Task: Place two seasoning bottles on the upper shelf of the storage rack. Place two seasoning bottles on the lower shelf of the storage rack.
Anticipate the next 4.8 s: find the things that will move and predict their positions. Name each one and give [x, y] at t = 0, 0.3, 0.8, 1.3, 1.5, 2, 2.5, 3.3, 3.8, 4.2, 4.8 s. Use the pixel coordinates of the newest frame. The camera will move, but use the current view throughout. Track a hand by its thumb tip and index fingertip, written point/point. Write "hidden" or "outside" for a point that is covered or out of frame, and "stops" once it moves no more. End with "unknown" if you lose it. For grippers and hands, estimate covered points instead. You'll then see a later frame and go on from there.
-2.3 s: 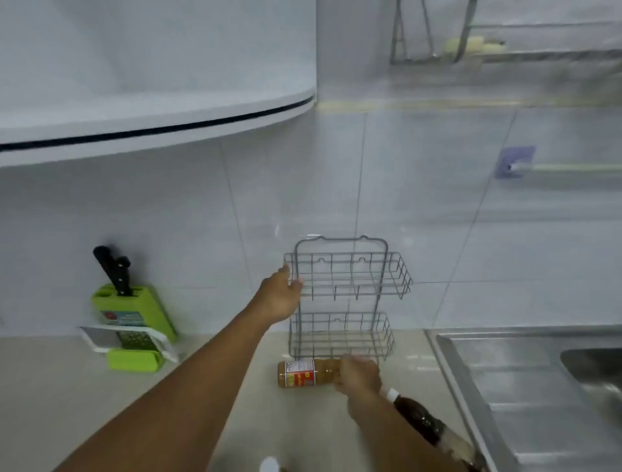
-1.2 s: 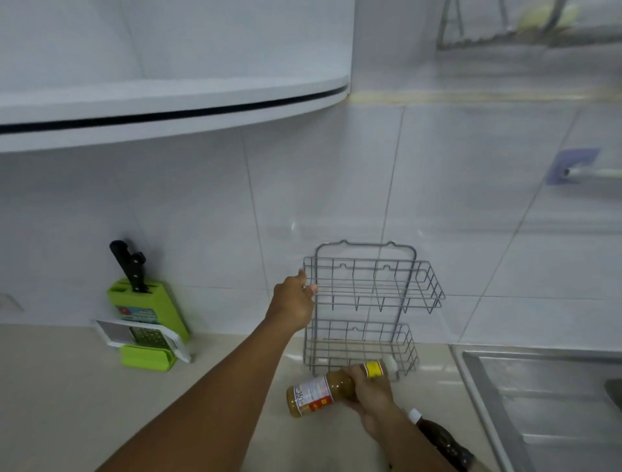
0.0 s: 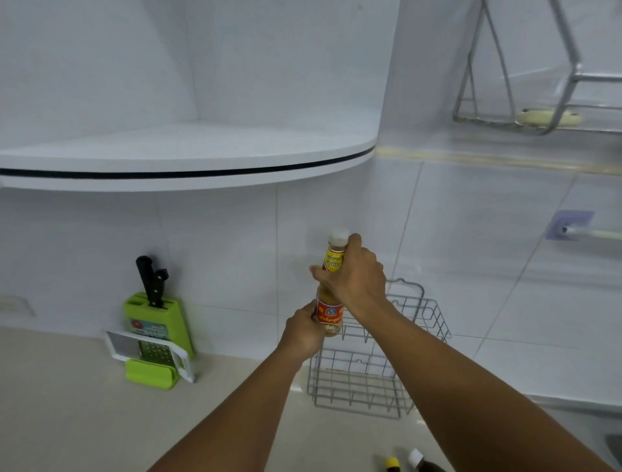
Maggi bottle with yellow cap and label: [393, 465] [393, 465] [393, 465] outside outside [432, 435] [401, 281] [375, 305] [367, 304] [360, 304] [360, 304]
dark brown fish sauce bottle with white cap: [428, 465] [428, 465] [428, 465] outside outside [477, 420] [425, 284] [390, 302] [386, 301] [388, 297] [389, 293]
left hand: [319, 312]/[325, 301] [322, 317]/[321, 300] [347, 364]/[339, 360] outside outside [431, 400]/[416, 387] [408, 278]/[390, 246] [373, 275]/[366, 271] [360, 275]/[360, 273] [361, 289]/[365, 262] outside/[177, 455]
right hand: [312, 266]/[345, 249] [308, 272]/[346, 253] [357, 304]/[371, 284] outside outside [447, 407]/[456, 387] [412, 289]/[425, 269] [381, 309]/[392, 284] [376, 321]/[386, 290] [378, 325]/[391, 291] outside/[207, 446]

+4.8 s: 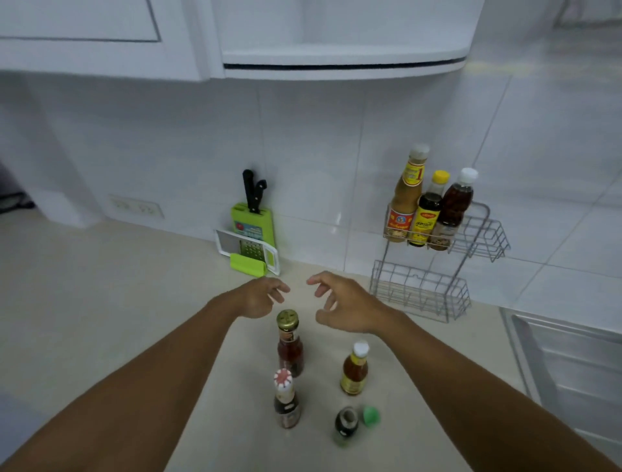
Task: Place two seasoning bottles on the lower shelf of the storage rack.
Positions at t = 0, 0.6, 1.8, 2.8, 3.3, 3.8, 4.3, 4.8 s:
red ketchup bottle with gold cap: [290, 347] [284, 335] [372, 232] [409, 222] [406, 258] [398, 258] [387, 263] [383, 268]
left hand: [264, 307]/[280, 300] [294, 354]/[297, 328] [388, 238]/[384, 221] [421, 250]/[432, 209] [363, 275]/[367, 271] [369, 283]/[375, 284] [374, 285]/[380, 284] [366, 286]/[374, 286]
right hand: [312, 320]/[306, 288] [282, 319]/[290, 308] [424, 186]/[415, 217] [416, 186]/[416, 198] [402, 259]/[412, 249] [389, 262]/[403, 255] [376, 258]/[389, 255] [377, 259]/[386, 253]

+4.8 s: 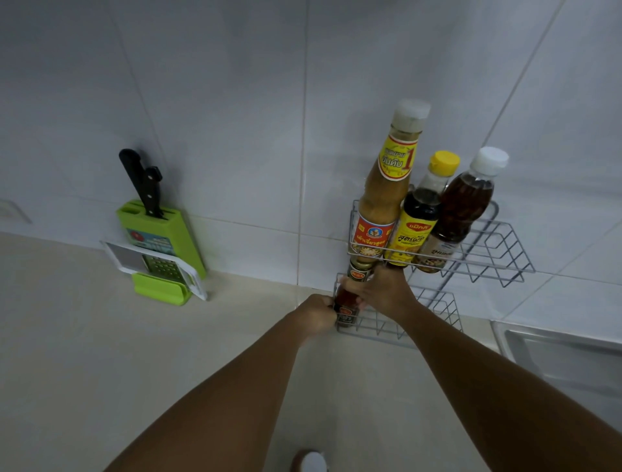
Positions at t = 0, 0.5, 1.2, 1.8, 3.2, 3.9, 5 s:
small chili sauce bottle with yellow label and white cap: [309, 462] [309, 462] outside outside [462, 328] [399, 308] [384, 304]
left hand: [329, 318]/[339, 313] [312, 333]/[319, 316] outside/[296, 426] outside [418, 403]/[409, 306] [355, 328]/[355, 311] [343, 333]/[346, 319]
right hand: [343, 282]/[354, 271] [346, 285]/[366, 261] outside [444, 427]/[422, 433] [448, 307]/[447, 305] [383, 316]/[397, 299] [381, 314]/[387, 288]

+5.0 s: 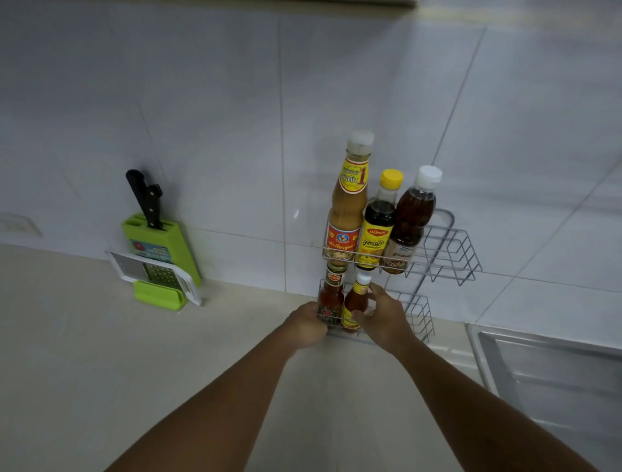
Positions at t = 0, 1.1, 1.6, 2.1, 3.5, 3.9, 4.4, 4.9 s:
small dark bottle with green label: hidden outside outside [356, 448] [360, 459] [389, 392] [389, 367] [406, 309]
green bottle cap: hidden hidden outside [412, 415] [432, 395] [433, 347] [434, 316] [435, 297]
left hand: [321, 331]/[326, 319] outside outside outside/[396, 452] outside outside/[411, 417] [427, 420]/[410, 359] [328, 355]/[336, 336]
right hand: [356, 314]/[363, 291] outside outside [418, 450]/[397, 385] [419, 410]/[478, 466] [428, 357]/[449, 407] [407, 318]/[413, 336] [410, 300]/[430, 299]

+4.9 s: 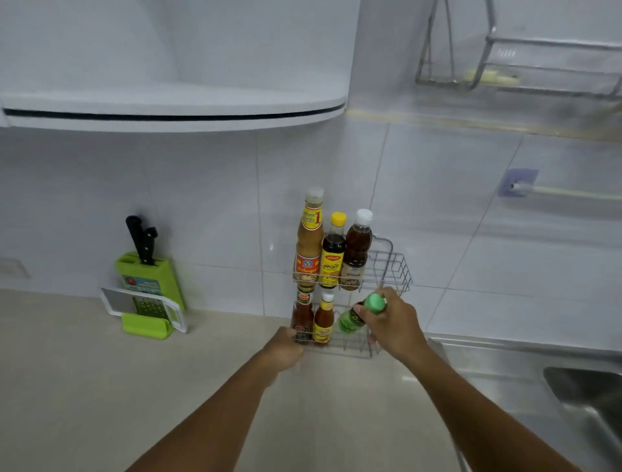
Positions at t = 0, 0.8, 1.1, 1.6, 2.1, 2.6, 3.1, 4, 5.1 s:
small dark bottle with green label: [358, 315] [343, 325] stops
green bottle cap: [375, 303] [347, 311] stops
dark sauce bottle with red-and-white cap: outside outside outside outside outside outside [251, 436] [368, 356] [379, 320]
left hand: [299, 354]/[306, 340] [303, 330]/[303, 323] [301, 334]/[301, 322] [282, 341]/[282, 328] [161, 450]/[182, 434] outside outside/[271, 433] [376, 380]/[361, 348] [295, 344]/[284, 325]
right hand: [357, 306]/[371, 304] [337, 316]/[346, 312] [334, 319]/[343, 312] [340, 327]/[349, 307] outside outside [280, 357]/[273, 360] [398, 308]/[400, 332] [374, 314]/[378, 313]

